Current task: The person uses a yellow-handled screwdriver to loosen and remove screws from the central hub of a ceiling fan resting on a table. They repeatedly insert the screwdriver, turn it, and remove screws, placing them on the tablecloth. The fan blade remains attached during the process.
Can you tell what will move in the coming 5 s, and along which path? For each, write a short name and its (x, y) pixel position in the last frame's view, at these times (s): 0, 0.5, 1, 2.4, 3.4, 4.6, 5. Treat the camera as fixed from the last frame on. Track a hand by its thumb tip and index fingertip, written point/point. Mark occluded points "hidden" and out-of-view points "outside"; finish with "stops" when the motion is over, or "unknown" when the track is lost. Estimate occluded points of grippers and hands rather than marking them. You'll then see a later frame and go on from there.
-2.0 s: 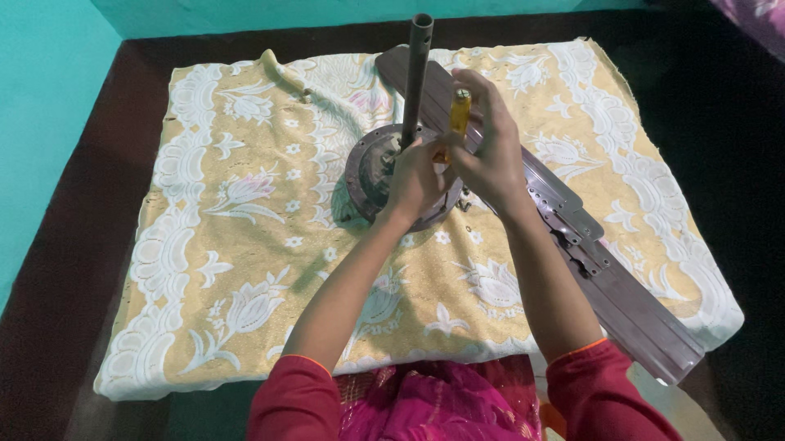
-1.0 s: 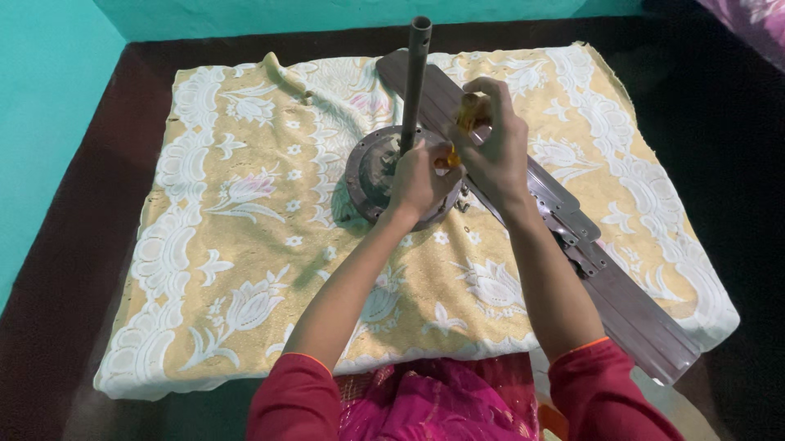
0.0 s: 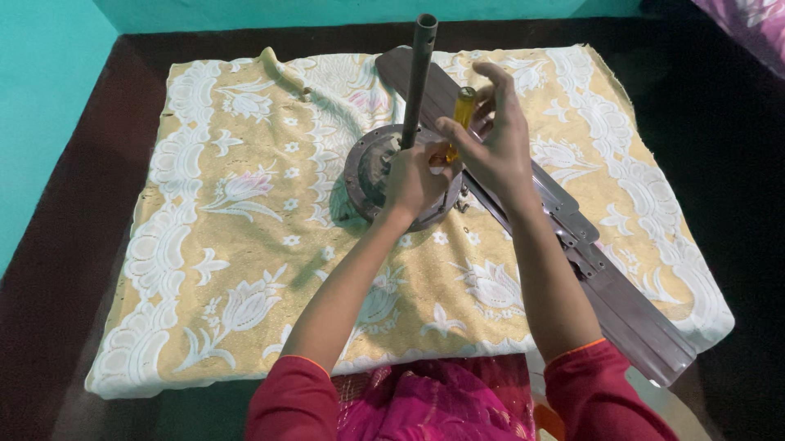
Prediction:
right hand: (446, 126)/(473, 75) (460, 122)/(462, 84) (454, 130)/(480, 83) (463, 138)/(479, 68) (465, 128)/(473, 86) (462, 141)/(474, 63) (442, 134)/(457, 106)

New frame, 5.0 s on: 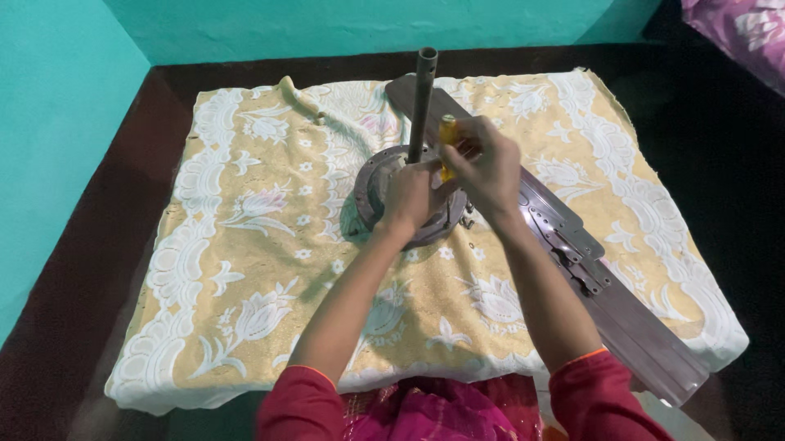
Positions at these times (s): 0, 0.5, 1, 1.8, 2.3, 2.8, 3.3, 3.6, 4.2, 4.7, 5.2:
yellow-handled screwdriver: (446, 149) (459, 151) (467, 145) (446, 145) (440, 181) (437, 179) (451, 182) (438, 168) (363, 164) (344, 162) (353, 168)
small metal screw: hidden hidden hidden hidden hidden (438, 221) (468, 201) hidden hidden hidden hidden
left hand: (459, 178)/(447, 168) (471, 179)/(450, 175) (462, 174)/(457, 166) (455, 170)/(446, 158) (431, 205)/(430, 189) (433, 203)/(432, 195) (443, 206)/(445, 198) (427, 192)/(423, 169) (366, 190)/(362, 183) (357, 185)/(352, 178) (356, 190)/(353, 185)
right hand: (441, 150)/(455, 125) (457, 146)/(471, 98) (460, 141)/(469, 93) (462, 158)/(454, 156) (439, 218)/(444, 210) (444, 222)/(439, 214) (472, 208)/(471, 199) (452, 194)/(451, 186) (418, 182)/(431, 157) (416, 180)/(424, 155) (398, 199)/(426, 166)

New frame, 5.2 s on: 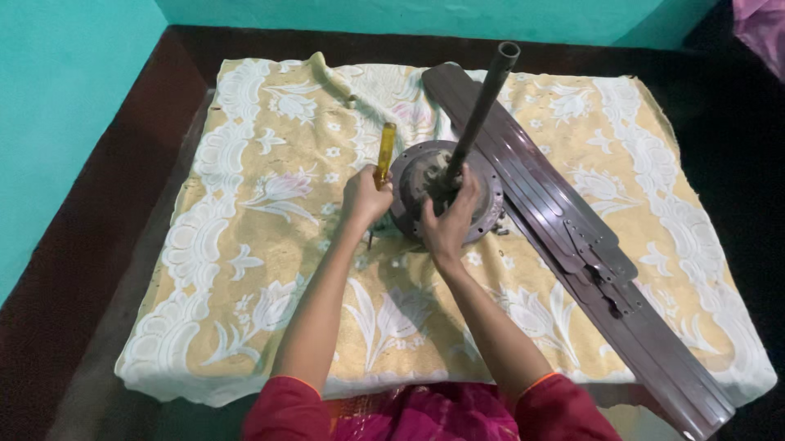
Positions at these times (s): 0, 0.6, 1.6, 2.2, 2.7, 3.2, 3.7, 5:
yellow-handled screwdriver: (384, 159) (393, 150) (391, 180) (373, 154) (402, 128) (471, 153) (504, 161) (496, 162)
left hand: (385, 182)/(382, 176) (391, 173)/(389, 167) (387, 192)/(381, 187) (377, 165)/(368, 166) (410, 143)/(402, 149) (468, 177)/(467, 172) (499, 183)/(492, 177) (478, 198)/(487, 180)
right hand: (431, 196)/(466, 164) (449, 181)/(450, 161) (459, 147)/(456, 167) (442, 154)/(451, 174) (435, 166)/(444, 139) (476, 176)/(486, 131) (503, 168)/(512, 136) (494, 166)/(507, 143)

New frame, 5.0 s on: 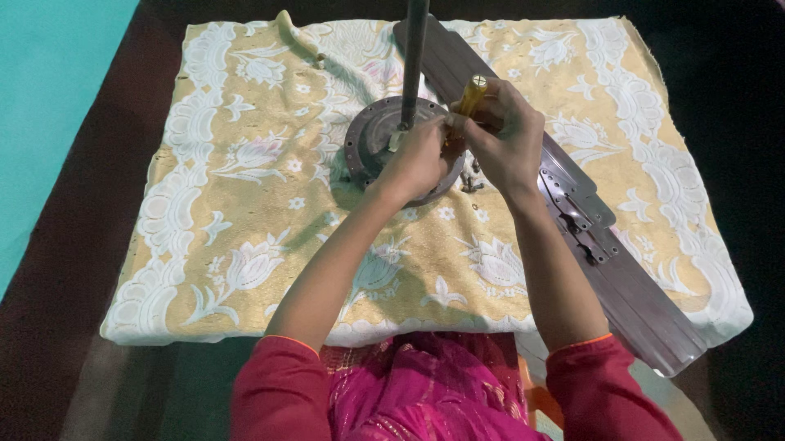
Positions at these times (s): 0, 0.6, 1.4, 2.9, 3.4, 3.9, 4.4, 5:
yellow-handled screwdriver: (464, 113) (459, 110) (465, 115) (467, 126) (467, 125) (460, 120) (457, 127) (457, 120)
left hand: (449, 154)/(458, 135) (462, 144)/(457, 139) (460, 150)/(457, 145) (464, 148)/(467, 150) (465, 150)/(469, 138) (473, 154)/(470, 140) (465, 153)/(460, 146) (462, 153)/(462, 150)
right hand: (458, 116)/(470, 89) (453, 120)/(465, 95) (456, 120)/(482, 105) (474, 89)/(467, 89) (472, 90)/(472, 86) (470, 71)/(465, 87) (455, 87)/(453, 78) (453, 77)/(445, 80)

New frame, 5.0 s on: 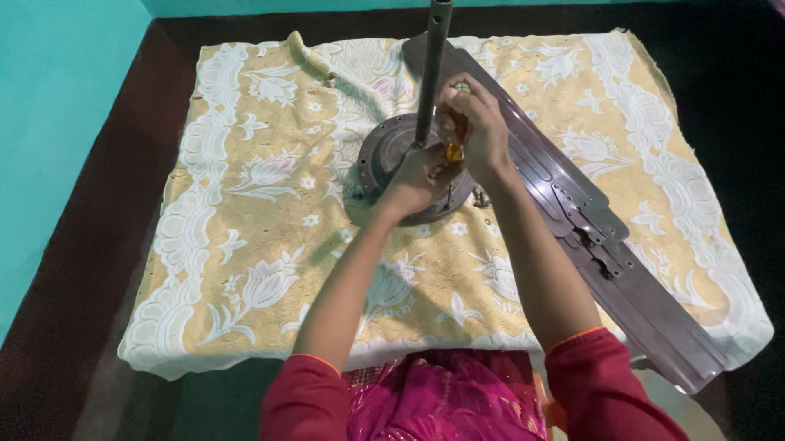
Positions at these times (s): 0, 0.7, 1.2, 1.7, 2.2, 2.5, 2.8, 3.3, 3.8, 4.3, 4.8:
yellow-handled screwdriver: (456, 135) (455, 122) (460, 124) (457, 123) (474, 130) (464, 127) (457, 130) (465, 131) (470, 133) (451, 130) (455, 126)
left hand: (463, 166)/(462, 162) (455, 154)/(458, 129) (449, 155)/(456, 140) (464, 150)/(443, 145) (464, 165)/(461, 157) (467, 161)/(453, 158) (462, 159)/(451, 152) (468, 164)/(452, 162) (478, 169)/(456, 159) (466, 160)/(449, 149) (470, 157)/(442, 157)
right hand: (451, 94)/(444, 97) (448, 128)/(459, 75) (449, 120)/(461, 80) (449, 121)/(460, 75) (477, 118)/(493, 51) (469, 118)/(476, 78) (452, 129)/(460, 84) (449, 121)/(461, 82) (478, 122)/(465, 82) (457, 130)/(451, 82) (457, 125)/(448, 80)

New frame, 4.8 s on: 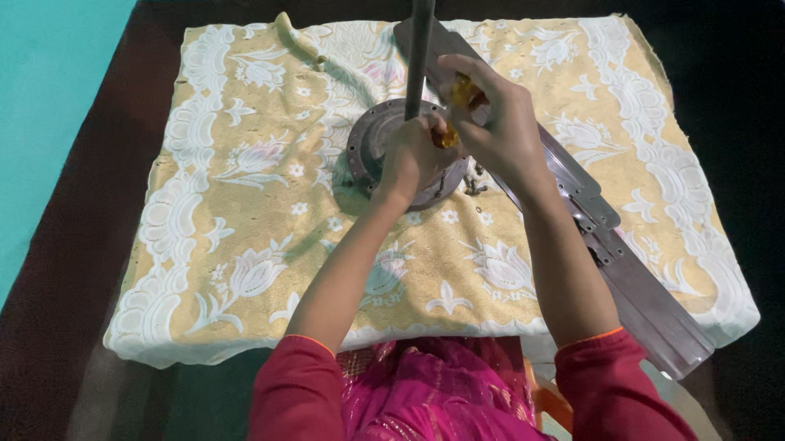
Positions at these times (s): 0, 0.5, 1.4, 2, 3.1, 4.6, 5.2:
left hand: (470, 145)/(441, 146) (471, 156)/(457, 141) (471, 153)/(457, 137) (477, 153)/(464, 129) (464, 153)/(459, 135) (459, 142)/(456, 131) (477, 145)/(445, 154)
right hand: (457, 112)/(449, 64) (465, 107)/(469, 57) (457, 110)/(461, 67) (460, 104)/(462, 59) (464, 109)/(464, 76) (462, 100)/(439, 67) (451, 94)/(450, 55)

